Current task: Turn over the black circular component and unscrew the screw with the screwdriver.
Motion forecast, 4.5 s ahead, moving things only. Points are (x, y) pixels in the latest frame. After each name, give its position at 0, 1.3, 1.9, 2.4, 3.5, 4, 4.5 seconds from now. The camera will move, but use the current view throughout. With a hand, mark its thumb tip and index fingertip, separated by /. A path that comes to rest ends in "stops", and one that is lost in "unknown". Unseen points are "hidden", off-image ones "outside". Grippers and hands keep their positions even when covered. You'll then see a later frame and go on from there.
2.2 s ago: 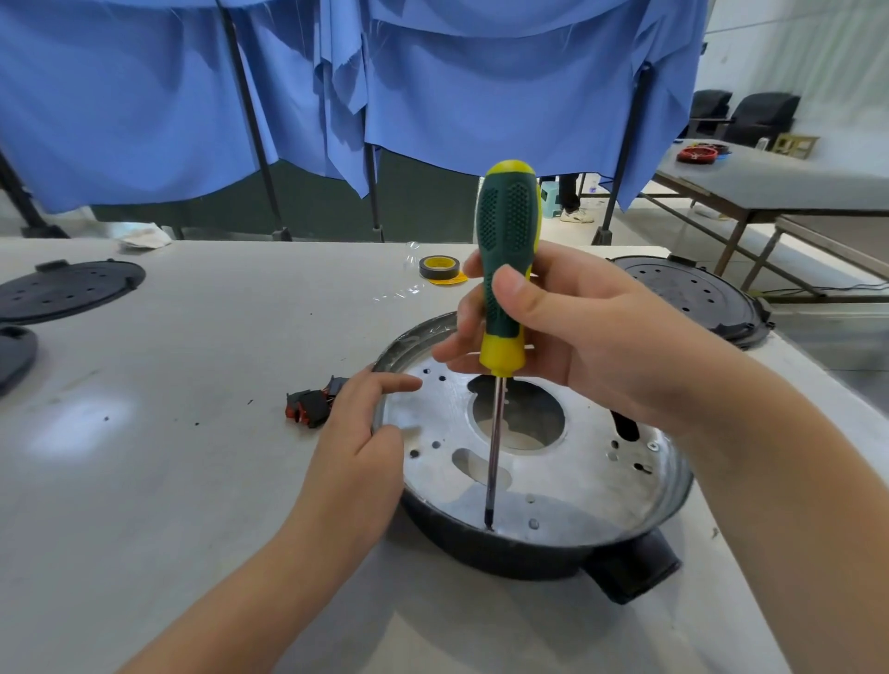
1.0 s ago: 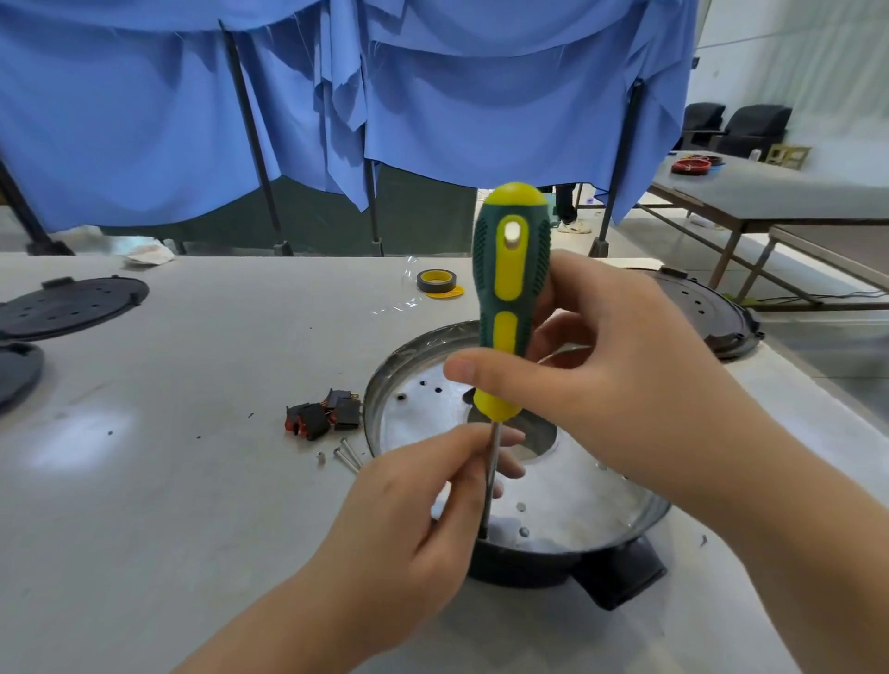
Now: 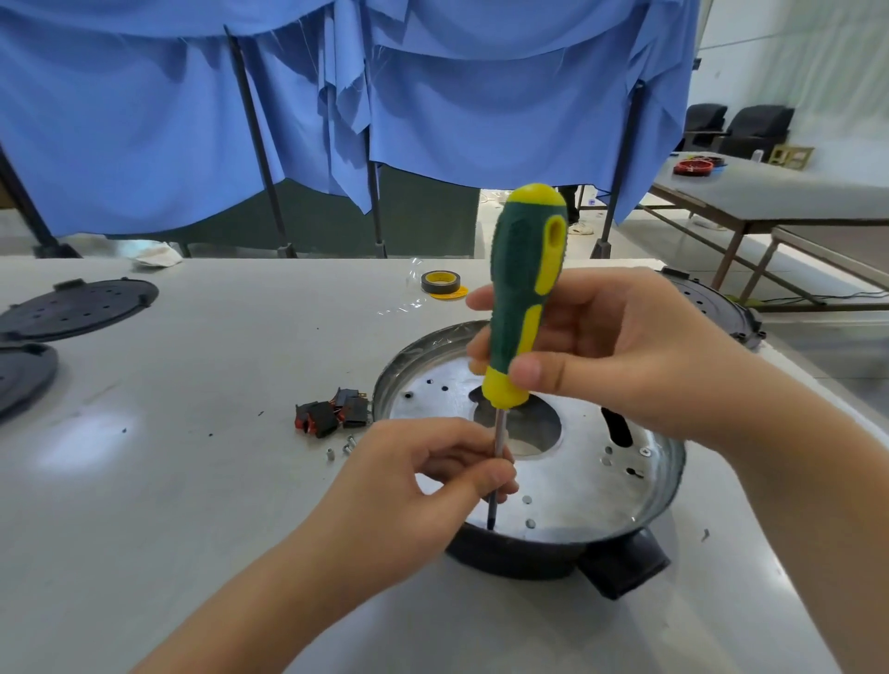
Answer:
green and yellow screwdriver: (517, 327) (499, 328) (500, 327) (513, 330) (508, 329) (522, 331) (508, 326)
left hand: (504, 466)/(519, 469) (531, 484)/(499, 455) (507, 462)/(525, 442) (511, 474)/(514, 452) (501, 472)/(523, 457) (503, 466)/(530, 453) (510, 468)/(517, 457)
right hand: (506, 375)/(472, 308) (468, 392)/(456, 316) (497, 372)/(461, 312) (474, 393)/(452, 307) (488, 412)/(462, 322) (509, 394)/(473, 310) (483, 396)/(457, 318)

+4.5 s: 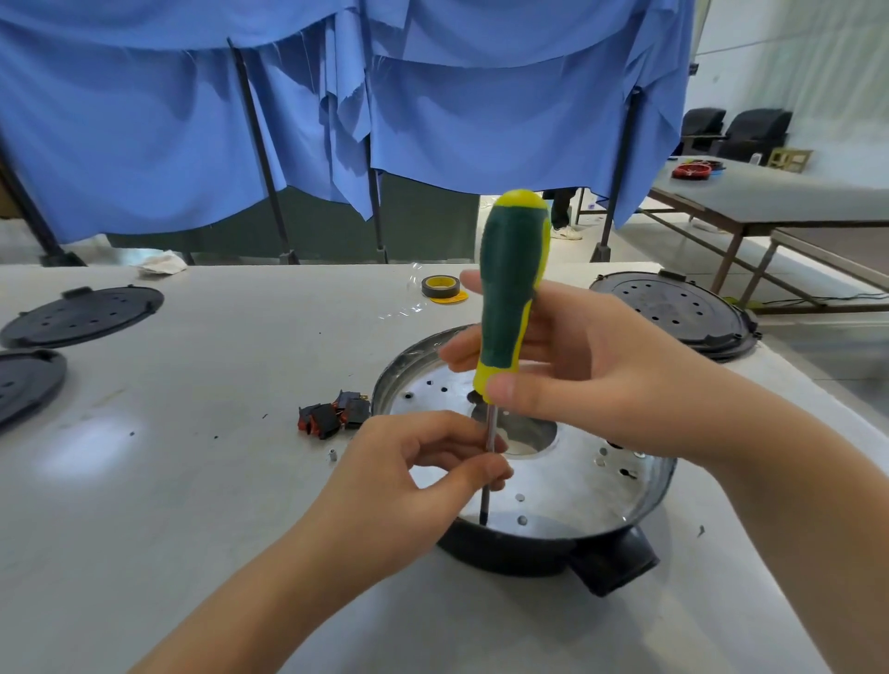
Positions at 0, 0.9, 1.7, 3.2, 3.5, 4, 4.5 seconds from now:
green and yellow screwdriver: (503, 327) (507, 325) (497, 321) (530, 303) stops
left hand: (506, 464)/(514, 453) (515, 471)/(501, 452) (498, 460)/(505, 447) (507, 502)/(511, 489) (508, 524)/(492, 515) (505, 516)/(490, 512) (503, 515)/(493, 512)
right hand: (479, 393)/(455, 320) (468, 391)/(444, 314) (475, 378)/(455, 297) (501, 347)/(503, 303) stops

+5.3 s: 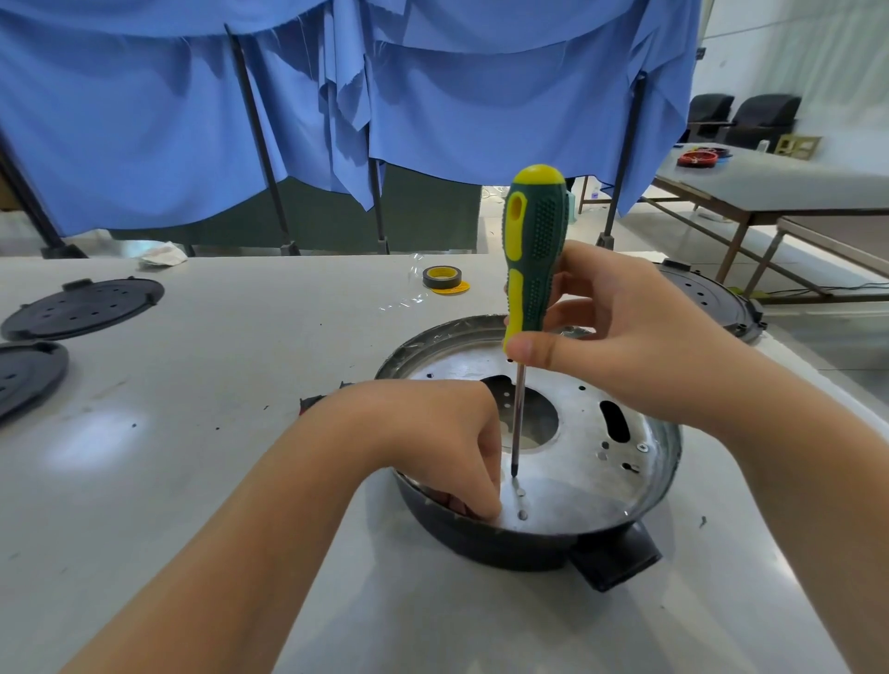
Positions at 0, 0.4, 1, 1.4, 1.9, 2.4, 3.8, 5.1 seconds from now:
green and yellow screwdriver: (528, 292) (536, 282) (512, 307) (501, 314) (520, 313) (535, 307) (504, 308) (578, 259)
left hand: (507, 504)/(495, 499) (477, 479)/(485, 491) (486, 511)/(480, 495) (476, 475)/(519, 457) (515, 470)/(513, 455) (524, 469)/(517, 453) (504, 449)/(525, 429) (503, 443)/(519, 426)
right hand: (499, 347)/(499, 295) (506, 341)/(502, 284) (485, 366)/(477, 309) (473, 389)/(474, 318) (505, 371)/(475, 284) (507, 364)/(494, 263) (506, 353)/(469, 294) (552, 316)/(536, 215)

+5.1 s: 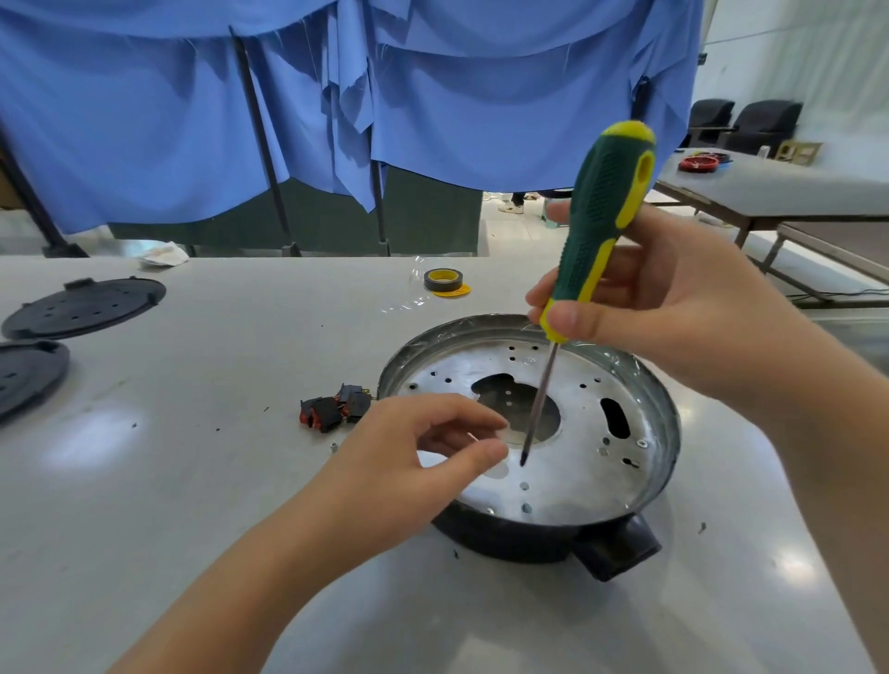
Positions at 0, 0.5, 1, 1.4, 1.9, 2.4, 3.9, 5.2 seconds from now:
green and yellow screwdriver: (581, 264) (561, 294) (558, 294) (558, 293) (555, 295) (556, 295) (531, 377) (561, 372)
black circular housing with metal plate: (531, 439) (531, 439) (531, 439) (531, 439) (531, 439) (531, 439) (527, 443) (525, 406)
long silver screw: hidden hidden hidden (484, 499) (492, 494) (500, 489) hidden hidden
left hand: (504, 447)/(520, 429) (508, 507)/(485, 495) (515, 494)/(487, 487) (486, 466)/(487, 478) (529, 482)/(486, 486) (514, 464)/(509, 468) (396, 398)/(385, 372) (455, 462)/(502, 460)
right hand: (554, 320)/(539, 220) (525, 345)/(519, 264) (525, 347)/(516, 261) (523, 347)/(519, 262) (524, 350)/(515, 267) (522, 349)/(513, 265) (525, 402)/(515, 400) (513, 414)/(552, 412)

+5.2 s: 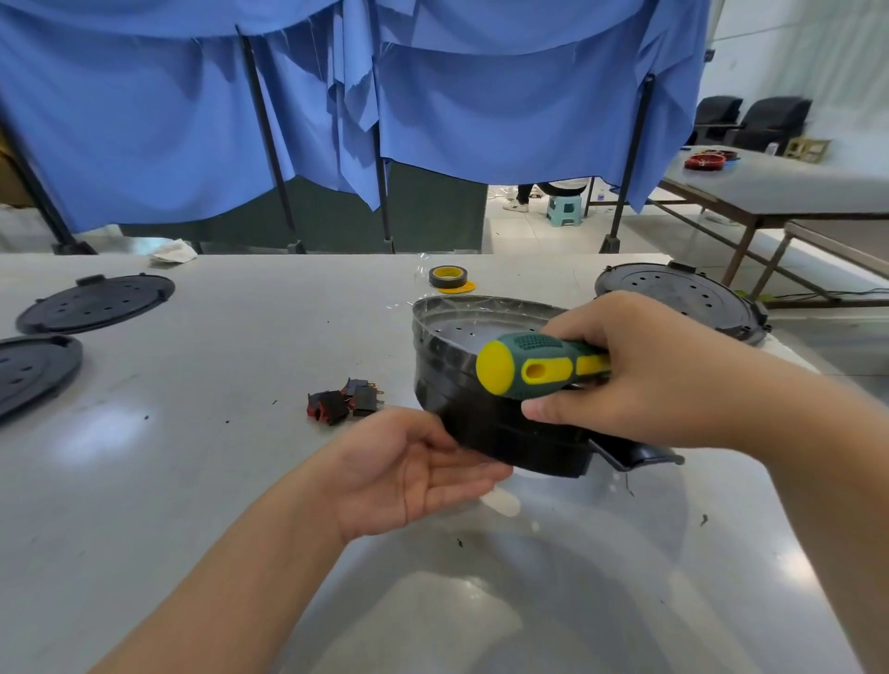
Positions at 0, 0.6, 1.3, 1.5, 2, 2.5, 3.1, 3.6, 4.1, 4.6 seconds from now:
green and yellow screwdriver: (563, 364) (560, 372) (555, 372) (554, 376) (559, 372) (549, 381) (545, 388) (516, 412) (482, 472) (573, 468)
black circular housing with metal plate: (528, 396) (531, 397) (528, 401) (527, 404) (529, 399) (526, 399) (526, 400) (534, 385) (544, 427) (534, 435)
long silver screw: hidden (477, 464) (479, 467) (479, 472) hidden hidden hidden (360, 513) stops
left hand: (459, 454)/(505, 452) (474, 459)/(513, 454) (491, 473)/(525, 449) (493, 475)/(532, 455) (464, 508)/(518, 493) (353, 389)/(368, 393) (367, 419)/(375, 417) (415, 351)/(423, 384) (403, 397)/(395, 420) (393, 366)/(410, 401)
right hand: (516, 404)/(554, 403) (516, 407)/(550, 403) (514, 412)/(545, 408) (512, 414)/(539, 409) (518, 410)/(551, 407) (510, 418)/(532, 411) (507, 423)/(532, 421) (492, 440)/(532, 434) (447, 511)/(494, 490) (560, 521)/(566, 498)

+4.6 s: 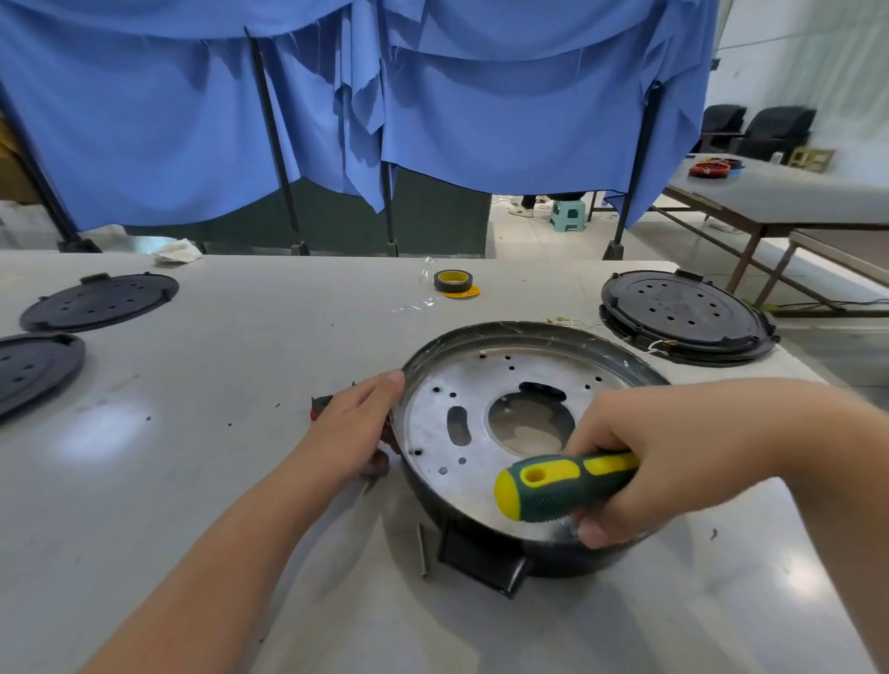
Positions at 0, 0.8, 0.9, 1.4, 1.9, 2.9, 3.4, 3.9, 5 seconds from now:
green and yellow screwdriver: (583, 481) (569, 482) (569, 482) (558, 482) (506, 479) (583, 299) (581, 309) (568, 309) (560, 313)
black circular housing with metal plate: (542, 445) (558, 442) (558, 442) (554, 441) (543, 441) (536, 438) (531, 438) (530, 438) (512, 435)
long silver screw: (422, 550) (450, 550) (441, 547) (359, 474) stops
left hand: (399, 372)/(415, 408) (446, 551)/(438, 536) (442, 543)/(431, 535) (350, 437)/(348, 449) (391, 376)/(376, 415) (436, 397)/(427, 348) (450, 443)/(498, 442) (454, 443)/(499, 440) (553, 464)/(519, 477)
right hand: (570, 536)/(576, 512) (560, 527)/(595, 516) (560, 527)/(595, 516) (555, 525)/(593, 515) (489, 511)/(530, 504) (539, 291)/(534, 322) (561, 263)/(544, 297) (523, 281)/(527, 327) (495, 289)/(510, 322)

